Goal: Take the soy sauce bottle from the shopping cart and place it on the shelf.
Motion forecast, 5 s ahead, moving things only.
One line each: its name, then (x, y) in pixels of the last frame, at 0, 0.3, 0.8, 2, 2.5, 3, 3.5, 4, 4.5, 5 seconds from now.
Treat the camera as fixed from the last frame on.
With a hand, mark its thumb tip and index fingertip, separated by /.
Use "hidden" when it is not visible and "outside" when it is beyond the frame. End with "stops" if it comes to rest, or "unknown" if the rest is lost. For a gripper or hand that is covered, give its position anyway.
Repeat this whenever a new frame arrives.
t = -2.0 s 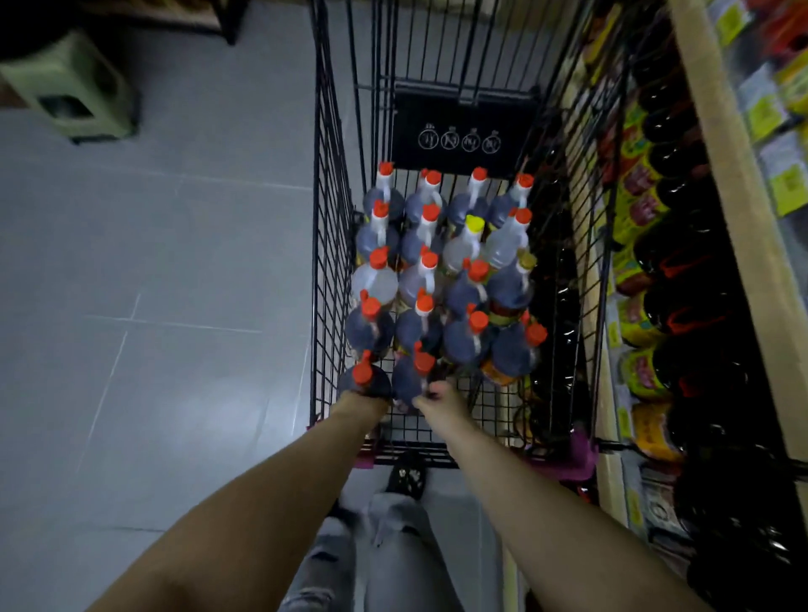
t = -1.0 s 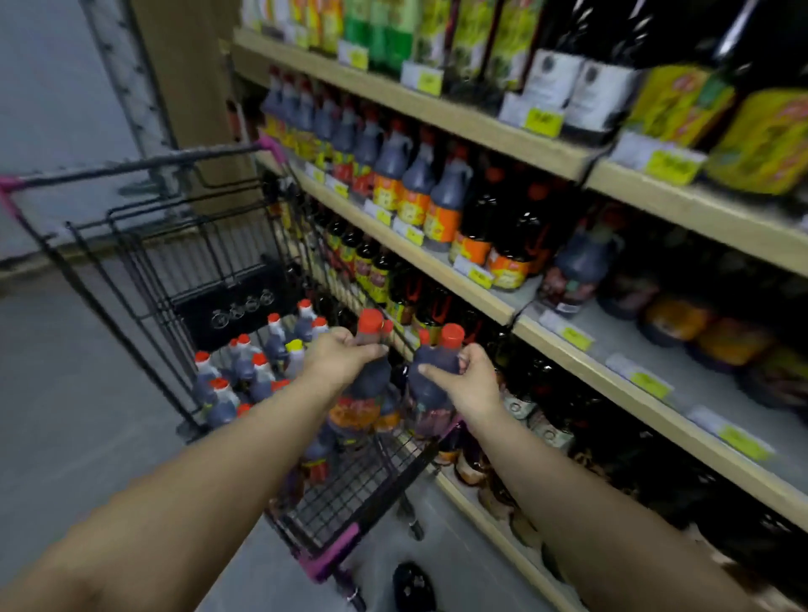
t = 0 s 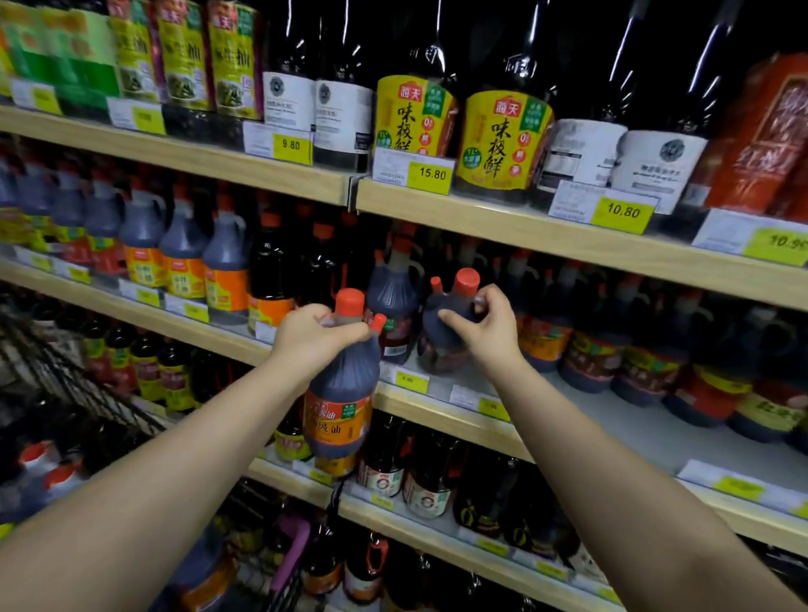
soy sauce jug with orange label: (342, 381) (376, 359) (381, 350) (532, 342) (520, 330) (515, 326) (581, 336) stops
soy sauce jug with orange label: (202, 570) (202, 570) (202, 570) (202, 570) (202, 570) (202, 570) (202, 570) (202, 570) (190, 557) (182, 534)
soy sauce jug with yellow and brown label: (96, 604) (96, 604) (96, 604) (96, 604) (96, 604) (96, 604) (96, 604) (96, 604) outside (106, 585)
left hand: (368, 329)/(329, 331) (392, 324)/(359, 323) (404, 314)/(353, 319) (435, 342)/(440, 350) (424, 381)/(431, 368) (421, 398)/(419, 374) outside outside (155, 606)/outside (106, 543)/(72, 586)
right hand: (442, 314)/(472, 313) (441, 300)/(466, 285) (447, 308)/(476, 290) (489, 391)/(531, 347) (486, 368)/(517, 346) (495, 377)/(524, 351) (236, 548)/(262, 552) (176, 564)/(188, 558) (179, 583)/(186, 558) (173, 541)/(203, 506)

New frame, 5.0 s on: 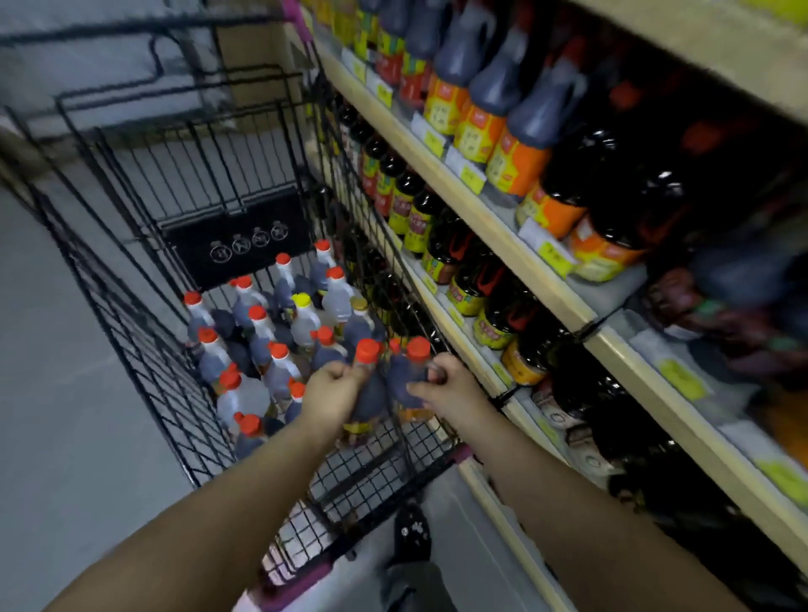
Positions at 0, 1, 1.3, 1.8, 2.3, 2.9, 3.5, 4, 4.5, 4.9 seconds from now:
soy sauce jug with orange label: (410, 381) outside outside outside outside stops
soy sauce jug with yellow and brown label: (364, 391) outside outside outside outside outside outside outside outside outside
left hand: (368, 361)/(348, 382) outside outside outside outside outside outside outside outside outside
right hand: (407, 387)/(435, 378) outside outside outside outside outside outside outside outside outside

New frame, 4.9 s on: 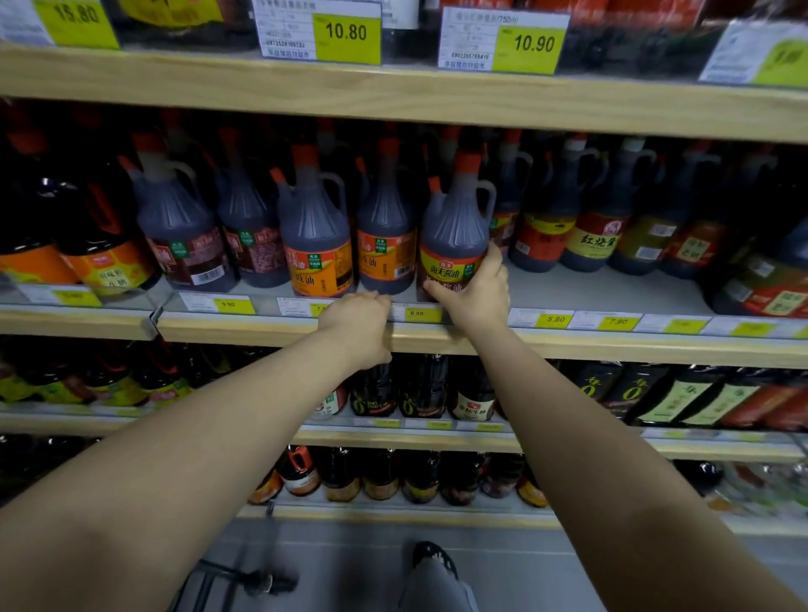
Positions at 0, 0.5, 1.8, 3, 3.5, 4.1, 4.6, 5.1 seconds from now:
soy sauce jug with red and yellow label: hidden hidden outside outside outside (688, 328) (555, 251) (535, 240)
soy sauce jug with yellow and brown label: hidden hidden outside hidden outside (475, 431) (483, 336) (491, 327)
left hand: (392, 354)/(388, 289) (311, 346)/(311, 319) outside outside (16, 516)/outside (431, 324)/(424, 336) (453, 274)/(445, 281) (455, 271)/(454, 274)
right hand: (427, 281)/(491, 242) (376, 293)/(401, 280) outside outside (310, 513)/(401, 511) (601, 254)/(708, 270) (526, 212)/(577, 213) (521, 223)/(556, 203)

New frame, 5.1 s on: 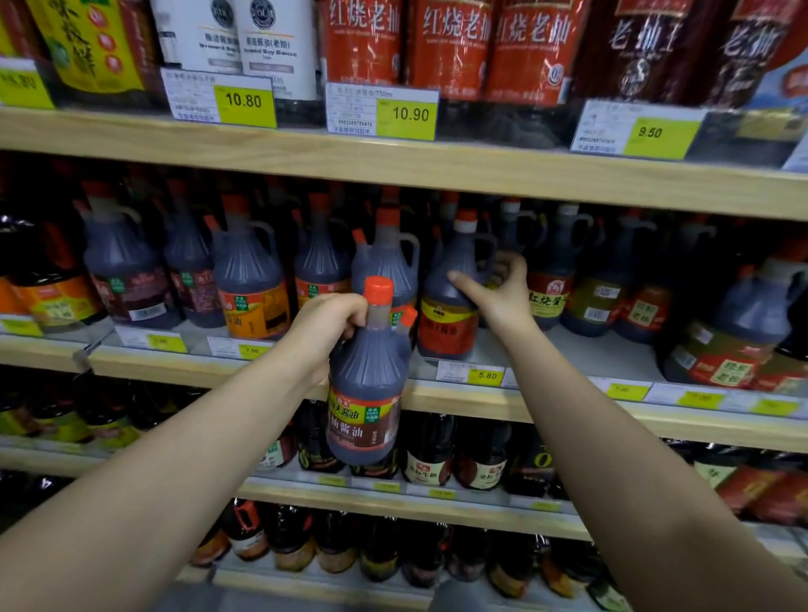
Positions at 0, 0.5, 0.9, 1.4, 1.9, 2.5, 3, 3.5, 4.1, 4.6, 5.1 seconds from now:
soy sauce jug with yellow and brown label: (369, 376) (371, 377) (376, 371) (433, 403) (541, 366) (524, 303) (520, 299) (524, 287) stops
left hand: (361, 319)/(352, 321) (361, 321)/(351, 322) (389, 306)/(385, 316) (464, 343)/(498, 370) (433, 340)/(449, 341) (445, 367)/(444, 356) (446, 370)/(445, 356) (299, 451)/(302, 434) outside outside outside
right hand: (447, 277)/(489, 260) (439, 314)/(473, 288) (460, 337)/(472, 339) (359, 442)/(474, 408) (496, 409)/(555, 362) (494, 336)/(530, 306) (507, 338)/(535, 303) (394, 416)/(417, 429) outside outside outside

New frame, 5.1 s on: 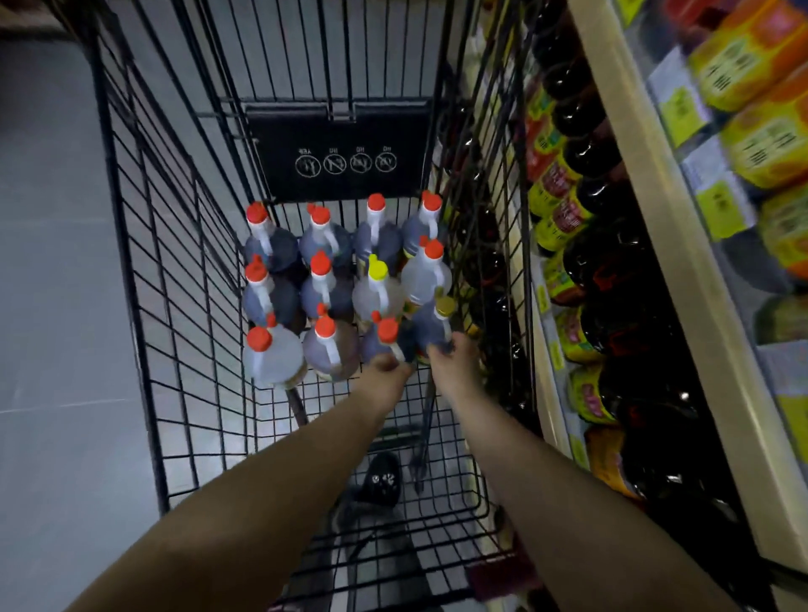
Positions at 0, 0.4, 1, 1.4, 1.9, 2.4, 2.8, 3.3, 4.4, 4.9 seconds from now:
soy sauce jug with gold cap: (436, 324) (425, 352) (419, 580) outside hidden hidden hidden hidden hidden hidden
soy sauce jug with olive and red label: (385, 342) (383, 373) (292, 571) outside hidden hidden hidden hidden hidden hidden
left hand: (415, 370)/(414, 369) (383, 360)/(382, 369) (333, 591)/outside unknown
right hand: (432, 346)/(433, 351) (428, 353)/(427, 359) outside unknown

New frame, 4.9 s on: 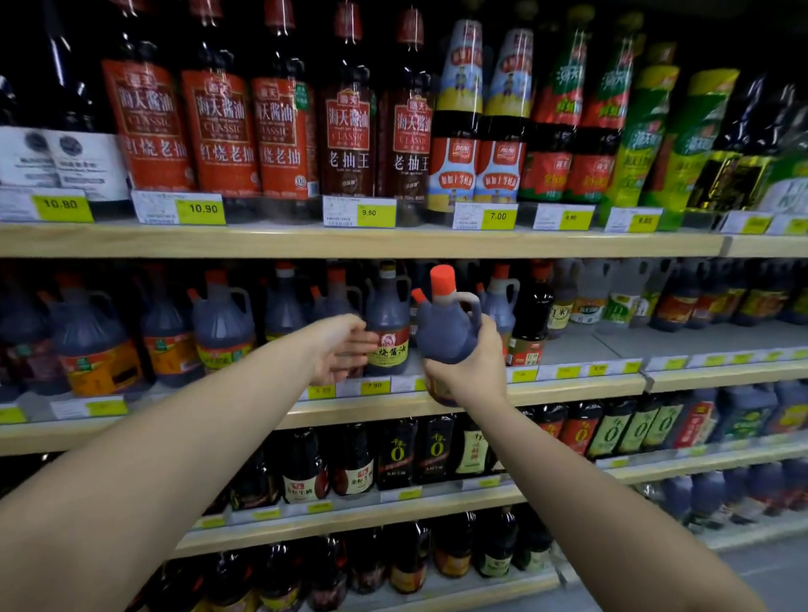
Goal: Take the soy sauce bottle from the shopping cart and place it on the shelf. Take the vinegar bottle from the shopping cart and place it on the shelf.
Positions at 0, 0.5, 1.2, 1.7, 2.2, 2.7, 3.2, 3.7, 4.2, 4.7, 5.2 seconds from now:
soy sauce jug with olive and red label: (448, 334) (435, 314) (439, 315) (435, 316) (425, 335) hidden hidden hidden hidden hidden hidden
left hand: (366, 331)/(385, 347) (395, 378)/(381, 388) (410, 379)/(384, 383) (400, 380)/(387, 389) (304, 570)/(310, 578) outside unknown
right hand: (422, 357)/(458, 319) (418, 335)/(446, 300) (429, 347)/(451, 309) (435, 353)/(449, 325) (359, 517)/(371, 515) outside outside outside outside outside outside

